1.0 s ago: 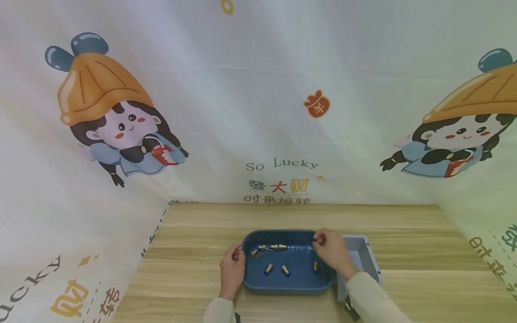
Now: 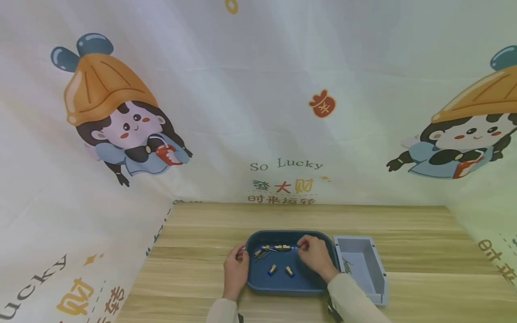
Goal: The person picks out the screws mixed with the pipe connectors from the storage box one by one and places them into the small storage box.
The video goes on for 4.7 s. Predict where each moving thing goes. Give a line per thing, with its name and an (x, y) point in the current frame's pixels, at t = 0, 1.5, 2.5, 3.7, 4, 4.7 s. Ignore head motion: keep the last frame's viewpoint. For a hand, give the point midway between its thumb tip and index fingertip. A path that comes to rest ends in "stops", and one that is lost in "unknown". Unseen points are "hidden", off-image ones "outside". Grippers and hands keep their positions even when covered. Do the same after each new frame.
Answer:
thin dark metal screw: (264, 255) (264, 255) (264, 255) (275, 252) (276, 252) (279, 251)
right hand: (289, 241) (269, 246) (269, 248) (274, 251) (275, 252) (278, 251)

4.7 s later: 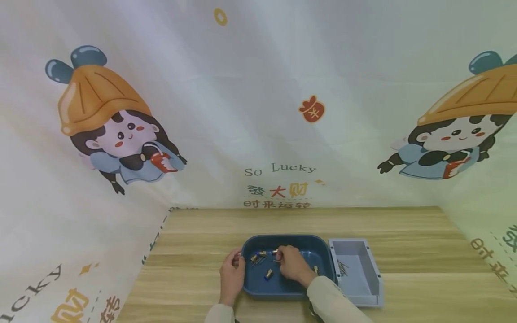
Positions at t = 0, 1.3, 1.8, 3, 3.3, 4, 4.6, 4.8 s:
thin dark metal screw: (275, 255) (304, 254) (313, 251) (338, 248) (339, 252) (341, 264) stops
right hand: (274, 255) (300, 249) (309, 246) (331, 246) (333, 248) (334, 257) stops

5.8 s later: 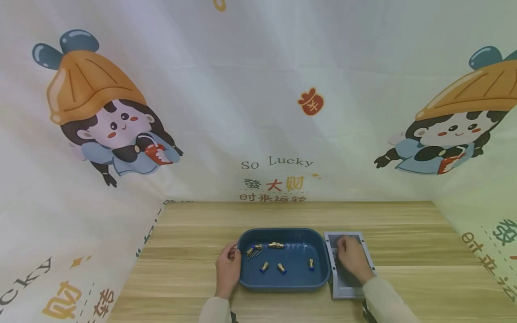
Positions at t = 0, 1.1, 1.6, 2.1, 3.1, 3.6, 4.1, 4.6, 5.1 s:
right hand: (327, 238) (310, 227) (305, 227) (293, 232) (276, 238) (268, 242) unknown

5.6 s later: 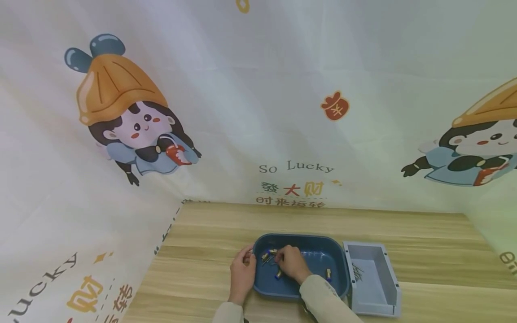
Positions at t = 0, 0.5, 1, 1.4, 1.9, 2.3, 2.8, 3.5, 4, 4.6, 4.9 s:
thin dark metal screw: (272, 260) (274, 261) (273, 262) (277, 259) (277, 258) (282, 257) (298, 256) (326, 247) (344, 250) (354, 254) (356, 261)
right hand: (270, 254) (272, 257) (272, 255) (276, 254) (276, 251) (280, 250) (295, 248) (319, 240) (336, 243) (345, 247) (347, 253)

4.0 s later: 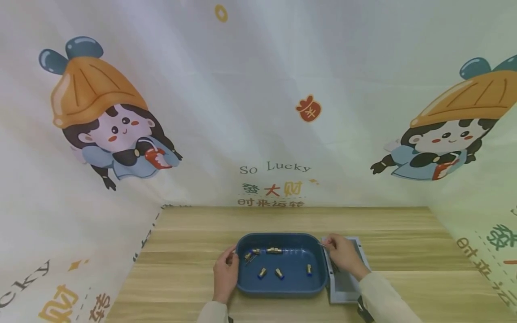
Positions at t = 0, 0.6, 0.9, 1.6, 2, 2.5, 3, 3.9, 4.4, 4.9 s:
thin dark metal screw: (322, 244) (331, 247) (334, 255) (333, 262) (334, 265) hidden hidden hidden hidden hidden
right hand: (315, 239) (324, 242) (325, 247) (324, 253) (324, 254) (324, 254) (323, 248) (311, 236) (296, 239) (280, 247)

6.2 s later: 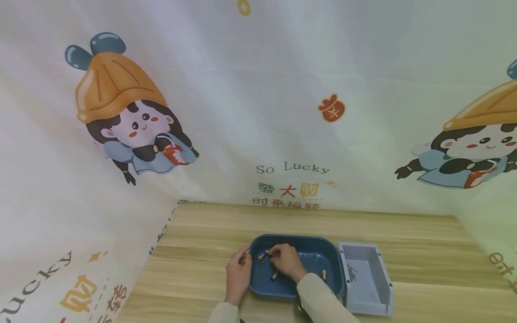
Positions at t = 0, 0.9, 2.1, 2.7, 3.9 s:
thin dark metal screw: (263, 262) (263, 262) (267, 265) (275, 260) (298, 249)
right hand: (263, 250) (263, 253) (266, 256) (272, 252) (293, 242)

